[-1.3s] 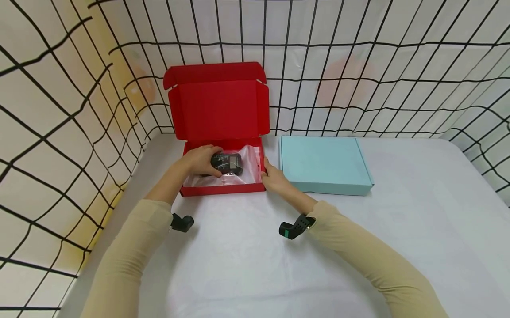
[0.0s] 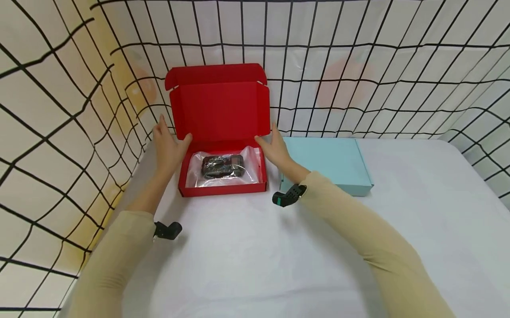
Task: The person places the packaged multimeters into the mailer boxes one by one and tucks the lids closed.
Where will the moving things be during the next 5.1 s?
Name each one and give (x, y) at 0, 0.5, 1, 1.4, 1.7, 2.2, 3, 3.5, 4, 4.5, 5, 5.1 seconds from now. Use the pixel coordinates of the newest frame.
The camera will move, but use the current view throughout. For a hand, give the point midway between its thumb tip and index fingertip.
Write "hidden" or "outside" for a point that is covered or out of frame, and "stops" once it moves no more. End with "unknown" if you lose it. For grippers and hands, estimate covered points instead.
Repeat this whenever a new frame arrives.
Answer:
red mailer box: (223, 141) (223, 141) (222, 141) (221, 145) (221, 150) (222, 158) (223, 169) stops
left hand: (182, 125) (179, 116) (179, 122) (170, 126) (169, 127) (171, 139) (185, 170) (185, 178) (183, 187) (186, 189) stops
right hand: (269, 129) (272, 112) (269, 117) (269, 128) (271, 131) (268, 136) (266, 164) (262, 174) (270, 182) (269, 193) stops

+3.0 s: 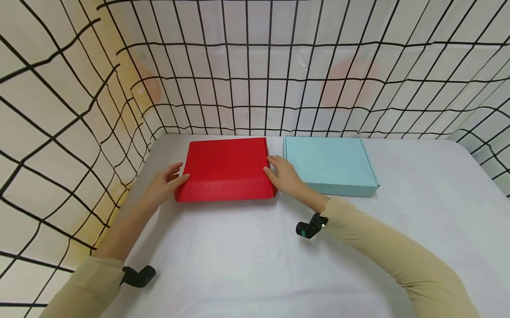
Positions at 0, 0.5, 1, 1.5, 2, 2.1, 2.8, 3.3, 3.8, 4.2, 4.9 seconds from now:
left hand: (189, 169) (189, 177) (188, 186) (190, 188) (189, 192) (189, 192) (190, 191) (190, 185) (192, 166) stops
right hand: (270, 164) (266, 174) (274, 182) (273, 193) (272, 191) (273, 191) (275, 191) (280, 181) (269, 171) (260, 177) (265, 178)

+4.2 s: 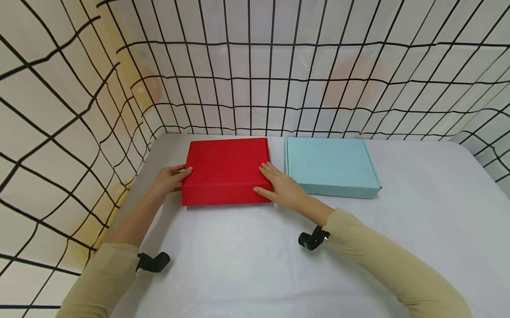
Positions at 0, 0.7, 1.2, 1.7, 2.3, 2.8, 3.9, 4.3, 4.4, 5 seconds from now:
left hand: (193, 166) (194, 167) (193, 167) (193, 167) (192, 167) (193, 167) (192, 167) (191, 165) (192, 164) (197, 180)
right hand: (261, 178) (267, 179) (266, 182) (266, 182) (265, 183) (265, 183) (264, 168) stops

